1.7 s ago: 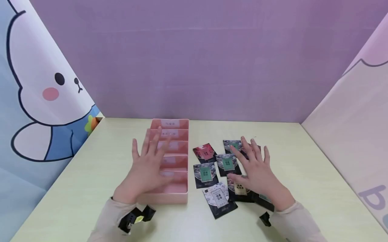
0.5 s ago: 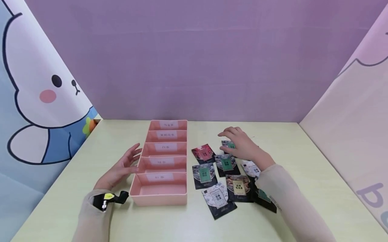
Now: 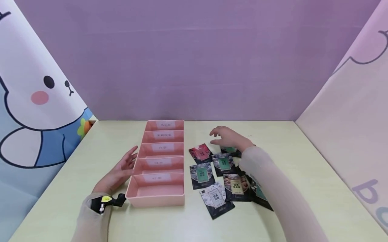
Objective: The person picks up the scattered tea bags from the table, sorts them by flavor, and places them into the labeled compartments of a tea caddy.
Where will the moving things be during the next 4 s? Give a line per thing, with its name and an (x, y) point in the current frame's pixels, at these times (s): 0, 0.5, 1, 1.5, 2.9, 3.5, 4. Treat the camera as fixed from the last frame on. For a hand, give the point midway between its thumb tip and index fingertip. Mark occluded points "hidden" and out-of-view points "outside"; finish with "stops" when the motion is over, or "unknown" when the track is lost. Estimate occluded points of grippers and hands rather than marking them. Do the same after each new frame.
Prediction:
bright red and black tea bag: (201, 154) (201, 154) (201, 154) (204, 154) (202, 138) (197, 133) (185, 137)
right hand: (209, 139) (203, 144) (202, 149) (204, 147) (209, 131) (205, 126) (196, 131)

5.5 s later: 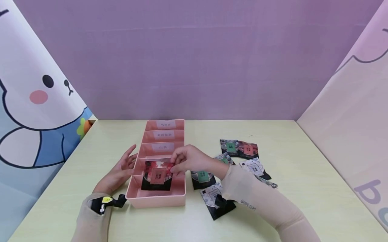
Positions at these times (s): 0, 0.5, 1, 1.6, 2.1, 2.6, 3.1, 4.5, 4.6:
bright red and black tea bag: (158, 175) (152, 186) stops
right hand: (170, 169) (165, 178) (161, 183) (161, 182) (164, 174) (173, 158) (198, 138) (227, 132) (229, 132)

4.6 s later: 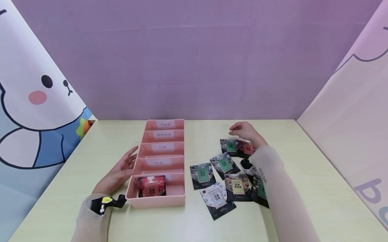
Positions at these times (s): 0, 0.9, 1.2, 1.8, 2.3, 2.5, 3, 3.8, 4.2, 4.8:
green and black tea bag: (230, 147) (230, 147) (230, 147) (230, 147) (229, 145) (228, 144) (227, 141) (219, 133) (211, 132) (200, 136)
right hand: (229, 132) (230, 140) (230, 141) (231, 141) (231, 137) (231, 136) (231, 132) (226, 126) (218, 125) (207, 127)

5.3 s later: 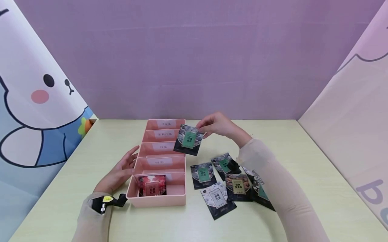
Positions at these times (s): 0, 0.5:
green and black tea bag: (189, 140) (178, 145)
right hand: (196, 130) (185, 134)

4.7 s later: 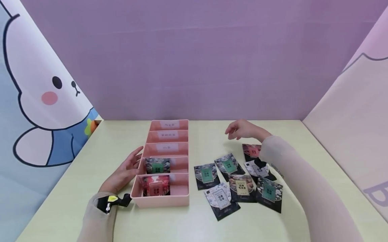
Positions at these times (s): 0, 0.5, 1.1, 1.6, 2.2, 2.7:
right hand: (227, 136) (251, 140) (255, 146) stops

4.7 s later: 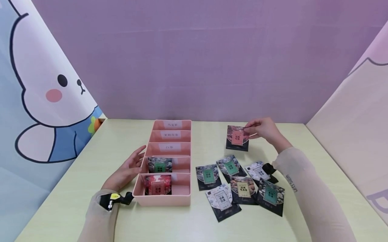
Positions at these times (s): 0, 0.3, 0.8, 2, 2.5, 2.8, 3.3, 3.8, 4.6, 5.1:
salmon red and black tea bag: (238, 138) (231, 137) (215, 141) (177, 164) (162, 179) (156, 184) (155, 188) (156, 187) stops
right hand: (244, 129) (238, 128) (223, 131) (187, 154) (171, 169) (164, 176) (160, 183) (160, 182) (175, 164) (190, 151)

